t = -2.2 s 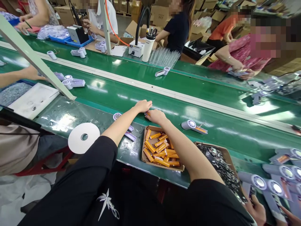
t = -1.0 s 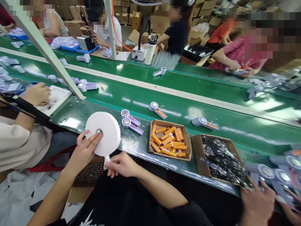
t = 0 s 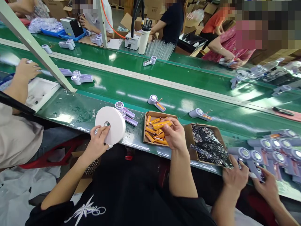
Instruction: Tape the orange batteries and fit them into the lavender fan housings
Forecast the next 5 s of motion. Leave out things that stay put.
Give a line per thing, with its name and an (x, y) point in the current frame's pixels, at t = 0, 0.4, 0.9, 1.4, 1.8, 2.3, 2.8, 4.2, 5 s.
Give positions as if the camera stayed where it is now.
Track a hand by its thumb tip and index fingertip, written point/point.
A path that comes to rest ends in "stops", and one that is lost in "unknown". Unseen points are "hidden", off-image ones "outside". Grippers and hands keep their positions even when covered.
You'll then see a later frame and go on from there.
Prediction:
white tape roll: (110, 125) (122, 129) (124, 126) (110, 132) (101, 121) (101, 121) (101, 121) (101, 121) (101, 125)
lavender fan housing: (129, 119) (129, 119) (129, 119) (129, 119) (129, 119) (131, 114) (146, 92) (150, 99) (169, 105)
orange battery: (161, 124) (150, 125) (149, 131) (207, 122) (192, 130) (189, 135) (180, 117) (155, 101) (173, 108)
left hand: (105, 140)/(110, 125) (117, 142)/(124, 132) (115, 137)/(126, 130) (107, 146)/(113, 133) (125, 123)/(126, 119) (126, 114)/(127, 116) (142, 93)/(143, 95) (134, 101)/(133, 102) (95, 138)/(99, 128)
right hand: (162, 124)/(164, 120) (152, 129)/(155, 133) (145, 137)/(143, 129) (193, 124)/(195, 122) (183, 134)/(196, 129) (182, 140)/(193, 137) (172, 129)/(179, 124) (158, 110)/(155, 110) (108, 156)/(109, 149)

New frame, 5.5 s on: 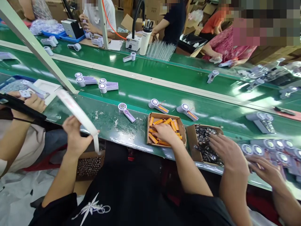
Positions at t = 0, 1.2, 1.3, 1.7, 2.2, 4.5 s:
white tape roll: (79, 114) (129, 127) (129, 125) (127, 131) (97, 126) (97, 126)
lavender fan housing: (126, 112) (126, 112) (126, 112) (126, 112) (126, 112) (154, 115)
orange battery: hidden (158, 134) (158, 134) (166, 133) (204, 136) hidden
left hand: (95, 130)/(82, 117) (120, 137)/(130, 129) (120, 136)/(130, 129) (130, 146)/(129, 132) (115, 126)/(115, 119) (155, 100)/(153, 108)
right hand: (154, 132)/(155, 129) (148, 138)/(152, 132) (147, 138)/(147, 130) (155, 133)/(153, 129) (186, 136)/(193, 130) unknown

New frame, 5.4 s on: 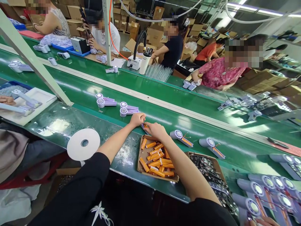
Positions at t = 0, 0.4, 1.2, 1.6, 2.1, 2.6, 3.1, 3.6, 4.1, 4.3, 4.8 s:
white tape roll: (84, 144) (84, 144) (84, 144) (84, 144) (84, 144) (79, 150) (98, 150) (82, 140) (111, 151) (114, 150) (117, 150)
lavender fan housing: (145, 126) (147, 127) (165, 123) (175, 146) stops
lavender fan housing: (128, 112) (128, 112) (131, 137) (124, 151) stops
lavender fan housing: (128, 107) (128, 107) (131, 129) (128, 130) stops
lavender fan housing: (106, 104) (106, 104) (106, 104) (114, 107) (107, 125) stops
lavender fan housing: (105, 98) (105, 98) (105, 98) (114, 103) (107, 122) (110, 121) stops
orange battery: (147, 127) (149, 130) (164, 142) (178, 153) stops
orange battery: hidden hidden hidden hidden hidden hidden hidden hidden (146, 149) (149, 149) (148, 156)
left hand: (144, 116)/(145, 119) (145, 116)/(146, 117) (120, 137)/(129, 128) (112, 111)/(113, 100) (100, 129)/(106, 117) (68, 168)/(78, 150) (91, 158)/(96, 151) (91, 155)/(84, 141) (101, 161)/(113, 150) (104, 161)/(115, 150) (104, 162)/(117, 152)
right hand: (145, 129)/(144, 124) (145, 128)/(144, 125) (158, 125)/(158, 122) (168, 132)/(166, 126) (162, 175)/(157, 170) (145, 179)/(141, 176) (95, 190)/(97, 198) (148, 146)/(142, 141) (148, 149)/(145, 139) (154, 148)/(150, 139) (151, 156)/(147, 148)

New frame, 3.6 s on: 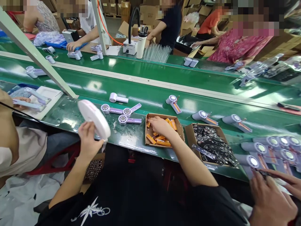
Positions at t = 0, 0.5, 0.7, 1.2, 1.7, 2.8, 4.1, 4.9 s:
white tape roll: (94, 119) (120, 128) (123, 128) (125, 128) (125, 129) (84, 128) stops
lavender fan housing: (129, 120) (129, 120) (129, 120) (129, 120) hidden (136, 121) (164, 103) (163, 102)
lavender fan housing: (118, 99) (118, 99) (118, 99) (118, 99) (118, 99) (118, 99) (118, 99) (141, 108)
orange battery: hidden (151, 123) (154, 122) (154, 127) (146, 133) (184, 137) (166, 104) (171, 107)
left hand: (103, 134)/(95, 122) (113, 139)/(122, 129) (115, 139)/(123, 129) (115, 140)/(125, 130) (117, 141)/(127, 130) (124, 124)/(128, 123) (163, 99)/(163, 101) (139, 111)/(138, 109)
right hand: (153, 124)/(147, 121) (153, 122)/(150, 116) (158, 120)/(154, 114) (156, 126)/(152, 122) (143, 134)/(142, 126) (183, 139)/(187, 132) (164, 106)/(162, 103) (165, 107)/(163, 105)

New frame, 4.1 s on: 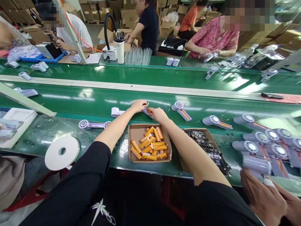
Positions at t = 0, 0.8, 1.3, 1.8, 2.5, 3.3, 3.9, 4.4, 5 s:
white tape roll: (62, 153) (62, 153) (65, 152) (63, 152) hidden (100, 149) (98, 155) (99, 156) (61, 154)
lavender fan housing: (147, 110) (146, 110) (147, 130) stops
lavender fan housing: (118, 112) (122, 120) (119, 128) stops
orange battery: (150, 112) (150, 122) (151, 135) stops
orange battery: hidden hidden hidden hidden hidden (117, 163) (118, 158) (124, 155) (147, 146)
left hand: (147, 106)/(148, 107) (122, 123)/(122, 120) (72, 161)/(76, 146) (71, 164)/(63, 156) unknown
right hand: (148, 113)/(147, 109) (150, 114)/(148, 111) (155, 141)/(154, 135) (99, 190)/(101, 169) (134, 143)/(136, 143) (122, 158)/(126, 150) (123, 154)/(123, 142) (128, 150)/(135, 143) (146, 146)/(155, 138)

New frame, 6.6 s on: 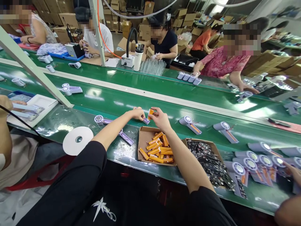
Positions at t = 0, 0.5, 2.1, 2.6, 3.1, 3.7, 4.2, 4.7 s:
white tape roll: (78, 141) (78, 141) (90, 132) (74, 127) (105, 136) (115, 142) (115, 140) (117, 147)
lavender fan housing: (144, 119) (146, 118) (151, 127) stops
orange battery: (151, 114) (148, 117) (155, 130) stops
orange battery: hidden hidden hidden hidden (147, 144) (147, 155) (135, 157) (147, 148)
left hand: (142, 121)/(143, 121) (147, 112)/(147, 113) (98, 149)/(96, 138) (89, 143)/(76, 131) (102, 152)/(104, 139) (105, 155)/(116, 146) (108, 153)/(117, 145) (125, 162)/(121, 150)
right hand: (148, 115)/(150, 109) (147, 120)/(146, 115) (107, 172)/(111, 171) (142, 150)/(143, 146) (144, 148)/(148, 141) (149, 156)/(152, 148) (132, 155)/(135, 148) (144, 147)/(152, 139)

